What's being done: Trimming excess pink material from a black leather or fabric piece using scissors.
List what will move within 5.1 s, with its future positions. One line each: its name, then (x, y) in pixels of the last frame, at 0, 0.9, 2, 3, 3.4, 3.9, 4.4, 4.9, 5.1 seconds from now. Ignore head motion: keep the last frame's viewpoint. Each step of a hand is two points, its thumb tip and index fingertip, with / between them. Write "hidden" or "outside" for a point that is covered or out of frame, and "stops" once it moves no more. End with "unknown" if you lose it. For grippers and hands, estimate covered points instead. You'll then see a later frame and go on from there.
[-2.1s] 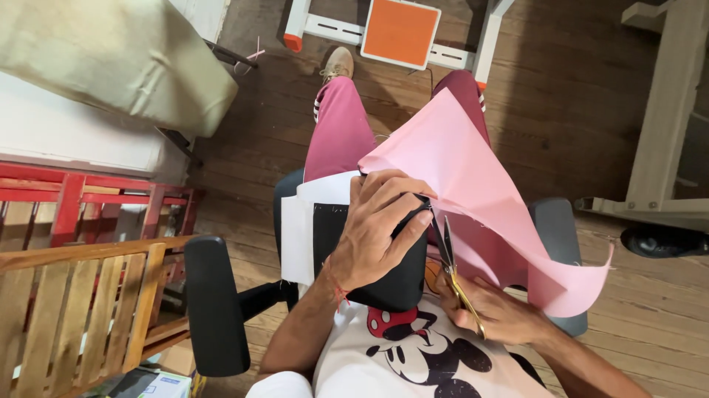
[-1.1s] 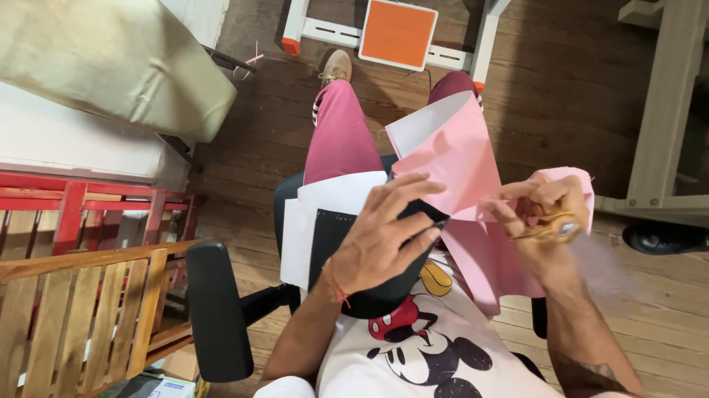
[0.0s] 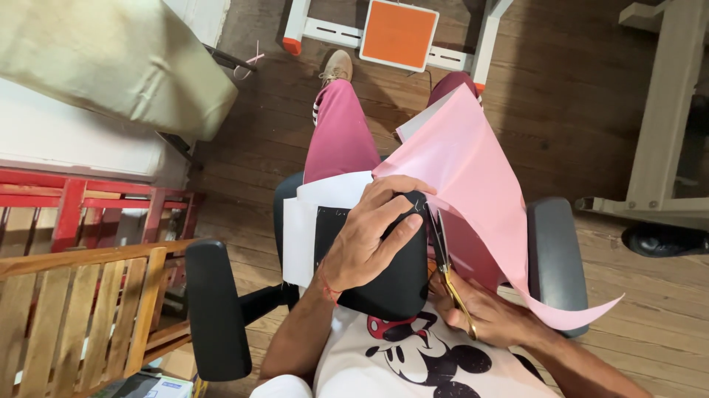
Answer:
gold-handled scissors: (444, 269) (444, 262) (532, 238) (451, 280) (441, 269) (544, 245) (559, 218) (541, 270) (457, 286)
pink, black and white sewn leather piece: (423, 210) (433, 211) (431, 219) (418, 217) (425, 216) (436, 220) (435, 217) (425, 214) (421, 214)
left hand: (420, 219)/(417, 223) (429, 225)/(434, 223) (450, 233)/(424, 215) (413, 211)/(417, 203) (421, 213)/(425, 197) (442, 228)/(439, 221) (434, 227)/(418, 227) (430, 221)/(426, 220) (427, 223)/(421, 222)
right hand: (451, 313)/(430, 257) (450, 306)/(430, 270) (463, 219)/(512, 209) (472, 330)/(439, 307) (452, 318)/(429, 278) (504, 306)/(495, 258) (460, 216)/(486, 213) (523, 330)/(495, 303) (465, 334)/(446, 312)

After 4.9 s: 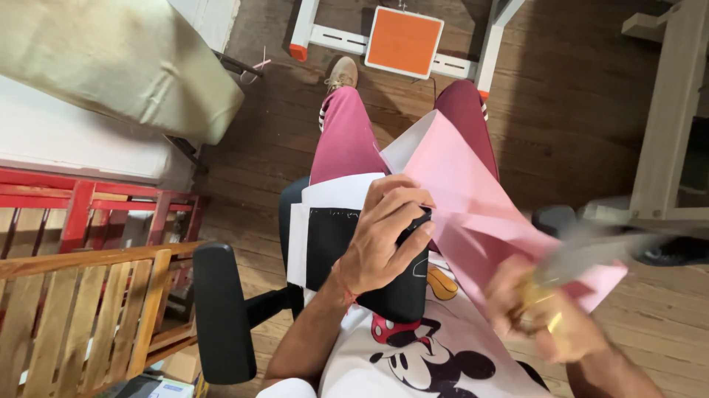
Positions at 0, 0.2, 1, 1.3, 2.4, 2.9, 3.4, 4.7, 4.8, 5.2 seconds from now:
gold-handled scissors: (543, 279) (458, 293) (444, 278) (495, 250) (634, 267) (445, 287) (441, 285) (451, 268) (464, 262) (523, 278)
pink, black and white sewn leather piece: (428, 221) (424, 221) (429, 221) (443, 230) (430, 228) (425, 225) (427, 224) (446, 239) stops
left hand: (433, 228)/(429, 227) (430, 230)/(424, 229) (436, 231)/(429, 229) (452, 243)/(444, 240) (437, 233)/(429, 232) (430, 233)/(423, 231) (430, 233)/(424, 230) (454, 251)/(447, 244) (454, 249)/(447, 242) (456, 245)/(439, 245)
right hand: (525, 338)/(497, 310) (466, 341)/(447, 319) (448, 322)/(425, 278) (474, 294)/(473, 281) (532, 298)/(539, 273) (454, 336)/(432, 308) (451, 336)/(430, 300) (456, 315)/(442, 300) (465, 310)/(451, 296) (488, 247)/(533, 248)

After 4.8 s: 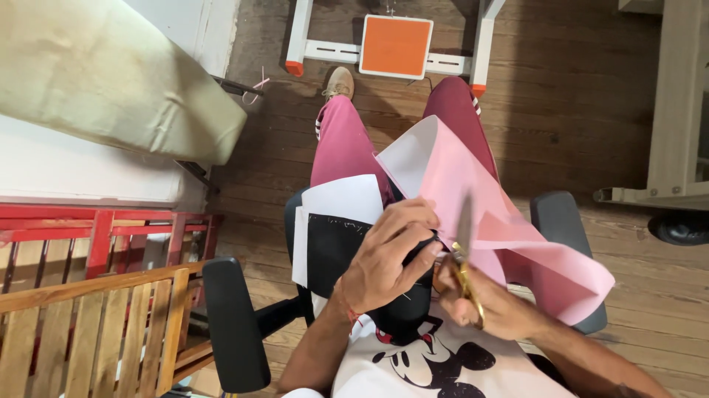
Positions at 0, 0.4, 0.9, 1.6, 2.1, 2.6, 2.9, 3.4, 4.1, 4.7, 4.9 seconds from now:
gold-handled scissors: (460, 259) (517, 270) (559, 235) (446, 297) (438, 292) (466, 286) (559, 287) (555, 233) (492, 320) (446, 284) (445, 288)
pink, black and white sewn leather piece: (434, 237) (437, 235) (429, 231) (409, 228) (410, 227) (413, 231) (427, 239) (426, 241) (413, 226) stops
left hand: (441, 246)/(434, 240) (442, 242)/(428, 243) (439, 242)/(429, 241) (406, 231)/(405, 232) (411, 232)/(409, 229) (417, 243)/(415, 238) (430, 251)/(424, 247) (443, 250)/(412, 245) (421, 230)/(409, 225) stops
right hand: (462, 306)/(451, 293) (481, 241)/(524, 239) (478, 242)/(516, 214) (468, 344)/(428, 307) (454, 342)/(429, 320) (472, 340)/(454, 313) (457, 274)/(480, 249) (463, 245)/(517, 224) (513, 379)/(480, 349) (457, 333)/(435, 306) (458, 338)/(436, 311)

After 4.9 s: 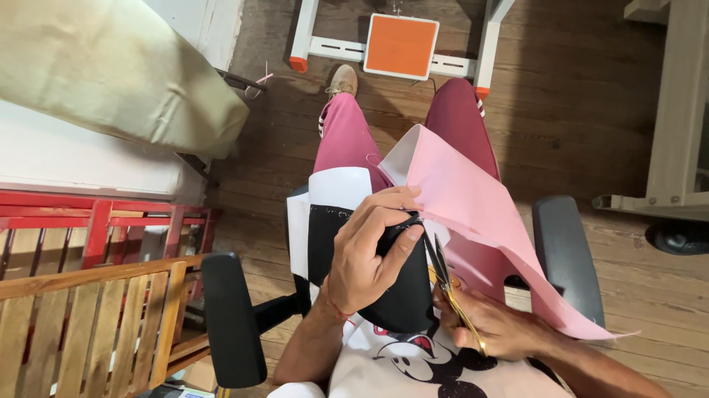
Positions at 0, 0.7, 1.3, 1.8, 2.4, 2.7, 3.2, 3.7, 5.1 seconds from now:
gold-handled scissors: (445, 287) (452, 286) (446, 288) (445, 290) (518, 274) (554, 286) (601, 277) (455, 296) (453, 292)
pink, black and white sewn leather piece: (419, 222) (425, 225) (421, 224) (420, 224) (431, 236) (434, 238) (420, 227) (408, 220) (412, 224)
left hand: (422, 230)/(410, 222) (434, 236)/(422, 226) (425, 233)/(416, 226) (423, 233)/(413, 226) (440, 246)/(433, 237) (445, 248)/(433, 246) (428, 235)/(425, 226) (408, 229)/(403, 225) (421, 233)/(413, 229)
right hand: (458, 337)/(436, 310) (463, 331)/(437, 302) (459, 336)/(434, 307) (458, 337)/(433, 306) (492, 326)/(489, 296) (472, 261)/(514, 267) (493, 260)/(534, 226) (481, 348)/(443, 321) (462, 344)/(450, 317)

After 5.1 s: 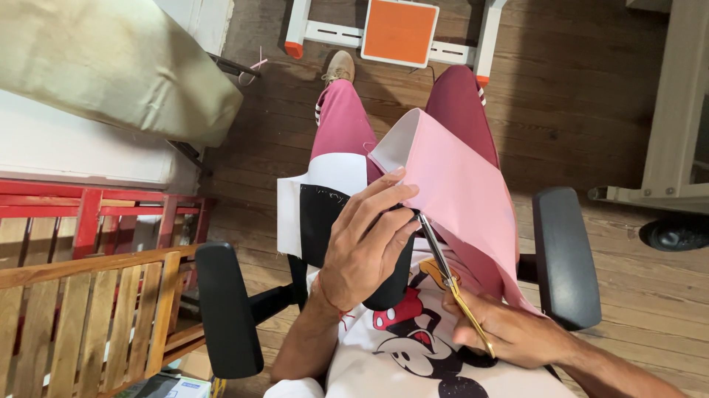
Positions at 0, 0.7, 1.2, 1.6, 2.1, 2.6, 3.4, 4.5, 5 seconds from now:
gold-handled scissors: (452, 283) (453, 285) (459, 289) (531, 279) (529, 228) (562, 223) (551, 251) (533, 331) (611, 188)
pink, black and white sewn leather piece: (412, 213) (418, 215) (406, 205) (420, 212) (418, 214) (413, 218) (416, 225) (414, 209) (427, 212)
left hand: (421, 223)/(412, 218) (424, 224)/(419, 218) (413, 215)/(409, 216) (425, 222)/(418, 220) (419, 227)/(409, 225) (432, 220)/(412, 212) (435, 231)/(428, 218) (423, 223)/(403, 232) (459, 255)/(446, 234)
right hand: (460, 335)/(448, 308) (458, 329)/(453, 321) (466, 331)/(463, 326) (517, 363)/(495, 303) (454, 213)/(501, 206) (465, 219)/(521, 206) (467, 225)/(513, 209) (468, 246)/(529, 253) (490, 220)/(524, 173)

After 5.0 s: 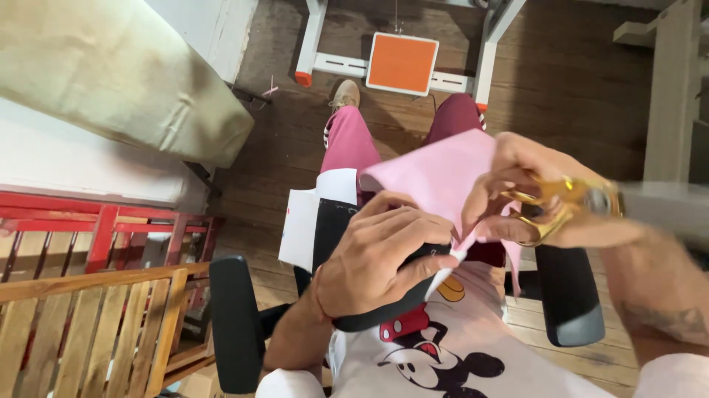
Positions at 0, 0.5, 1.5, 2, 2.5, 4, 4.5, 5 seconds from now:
gold-handled scissors: (598, 199) (659, 109) (532, 132) (494, 293) (477, 302) (562, 264) (563, 240) (547, 237)
pink, black and white sewn leather piece: (427, 221) (411, 211) (437, 202) (447, 209) (458, 216) (449, 212) (445, 210) (438, 210)
left hand: (457, 261)/(445, 242) (422, 213)/(408, 206) (465, 198)/(451, 191) (463, 219)/(465, 209) (471, 221)/(470, 219) (467, 236)/(460, 234) (457, 228)/(445, 226) (457, 226)/(446, 226)
right hand: (487, 230)/(517, 185) (533, 164)/(557, 131) (502, 160)/(499, 159) (527, 338)/(487, 338) (481, 342)/(475, 339) (475, 294)/(490, 254) (463, 232)/(505, 228) (459, 223)/(503, 221)

